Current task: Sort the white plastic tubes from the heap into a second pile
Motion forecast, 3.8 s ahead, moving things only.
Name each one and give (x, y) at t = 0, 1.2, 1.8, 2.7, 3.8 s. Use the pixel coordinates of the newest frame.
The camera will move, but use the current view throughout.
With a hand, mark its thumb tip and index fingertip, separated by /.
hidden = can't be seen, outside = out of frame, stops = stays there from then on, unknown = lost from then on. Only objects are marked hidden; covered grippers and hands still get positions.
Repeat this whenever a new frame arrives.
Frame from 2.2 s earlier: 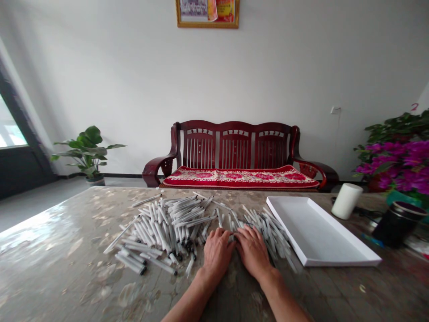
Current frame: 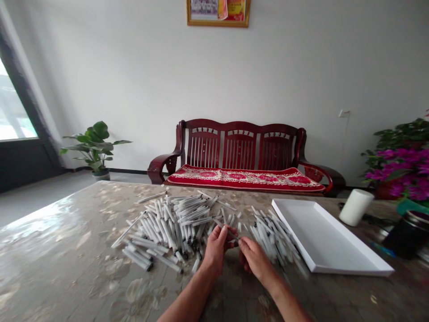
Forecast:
left hand: (229, 227)/(229, 230) (235, 235)/(236, 235) (230, 228)/(229, 235) (231, 227)/(229, 234) (228, 225)/(227, 233)
right hand: (237, 239)/(235, 250) (256, 227)/(253, 231) (243, 236)/(243, 242) (245, 235)/(244, 236) (249, 235)/(245, 233)

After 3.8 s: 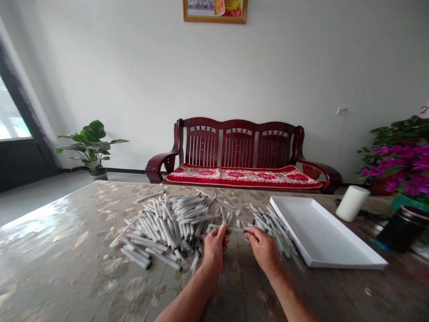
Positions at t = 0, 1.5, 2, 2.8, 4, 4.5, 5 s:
white plastic tube: (225, 228) (217, 224) hidden hidden hidden hidden hidden
white plastic tube: hidden hidden hidden hidden (232, 236) (230, 231) (220, 219)
left hand: (226, 222)/(225, 230) (222, 220)/(221, 225) (234, 227)/(235, 226) (222, 235)/(224, 236) (226, 239)/(227, 239) (222, 234)/(224, 234) (224, 224)/(225, 227)
right hand: (248, 232)/(243, 230) (250, 231)/(245, 233) (259, 229)/(256, 229) (248, 238)/(244, 236) (245, 234)/(240, 234) (249, 233)/(243, 228) (245, 232)/(238, 231)

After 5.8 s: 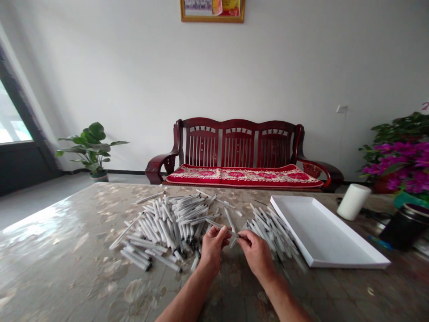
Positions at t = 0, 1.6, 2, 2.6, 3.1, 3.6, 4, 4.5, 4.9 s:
white plastic tube: (222, 228) (224, 229) (214, 225) (213, 223) (220, 225) hidden hidden hidden hidden
white plastic tube: hidden hidden hidden hidden hidden hidden hidden (231, 224) (219, 226)
left hand: (228, 226)/(226, 231) (230, 228)/(227, 230) (224, 224)/(223, 230) (214, 218)/(214, 225) (229, 230)/(228, 236) (226, 240)/(226, 241) (226, 246)/(230, 247) (225, 224)/(229, 226) (223, 223)/(225, 231)
right hand: (238, 237)/(236, 237) (242, 234)/(240, 232) (246, 234)/(243, 233) (266, 223)/(261, 227) (270, 224)/(268, 222) (246, 232)/(238, 227) (232, 224)/(232, 223) (234, 229)/(233, 235) (238, 236)/(237, 242)

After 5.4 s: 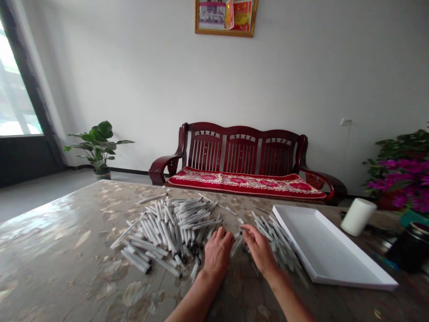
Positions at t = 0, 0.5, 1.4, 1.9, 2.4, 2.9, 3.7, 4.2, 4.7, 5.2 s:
left hand: (230, 239)/(231, 242) (225, 240)/(231, 224) (232, 220)/(231, 223) (232, 220)/(230, 224) (230, 220)/(229, 223) (231, 221)/(230, 224) (231, 222)/(229, 224) (230, 221)/(227, 224) (216, 217)/(218, 221) (227, 225)/(228, 217)
right hand: (244, 231)/(239, 228) (258, 230)/(253, 229) (248, 229)/(247, 239) (247, 230)/(244, 232) (249, 229)/(246, 232) (250, 228)/(247, 231) (247, 232)/(247, 229) (248, 231)/(248, 236) (278, 227)/(274, 228) (261, 234)/(258, 234)

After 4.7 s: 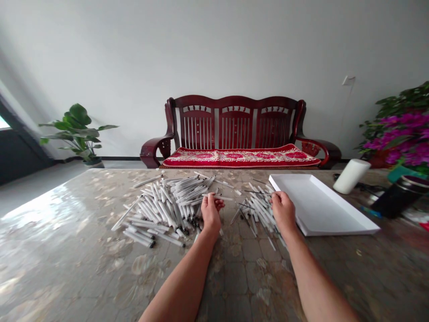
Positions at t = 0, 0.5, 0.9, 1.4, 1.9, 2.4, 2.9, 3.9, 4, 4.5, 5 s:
white plastic tube: hidden hidden hidden hidden (233, 203) (226, 198) stops
left hand: (212, 191)/(214, 195) (224, 198)/(224, 191) (208, 201)/(212, 198) (212, 200)/(215, 202) (233, 205)/(235, 204) (233, 196)/(233, 198) (232, 197)/(229, 203) stops
right hand: (273, 194)/(270, 195) (258, 202)/(254, 202) (222, 232)/(219, 223) (240, 211)/(237, 207) (249, 203)/(246, 206) stops

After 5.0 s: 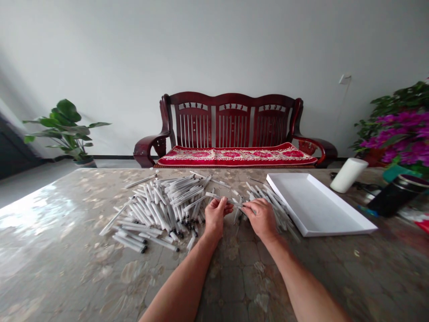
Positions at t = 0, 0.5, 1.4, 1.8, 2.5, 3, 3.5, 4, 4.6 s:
white plastic tube: (221, 199) (218, 197) (227, 205) (228, 202) hidden hidden hidden hidden hidden
white plastic tube: hidden hidden hidden hidden hidden hidden (223, 192) (228, 199) (227, 198)
left hand: (228, 196)/(225, 203) (226, 196)/(224, 202) (228, 197)/(226, 204) (221, 194)/(227, 196) (222, 202)/(222, 189) (209, 204)/(214, 200) (229, 197)/(227, 194) (230, 196)/(230, 197) (233, 201)/(231, 202)
right hand: (244, 206)/(242, 207) (246, 208)/(243, 203) (257, 200)/(254, 199) (238, 210)/(234, 215) (245, 209)/(242, 204) (231, 220)/(226, 212) (240, 207)/(236, 208) (238, 210)/(236, 217) (250, 202)/(245, 201)

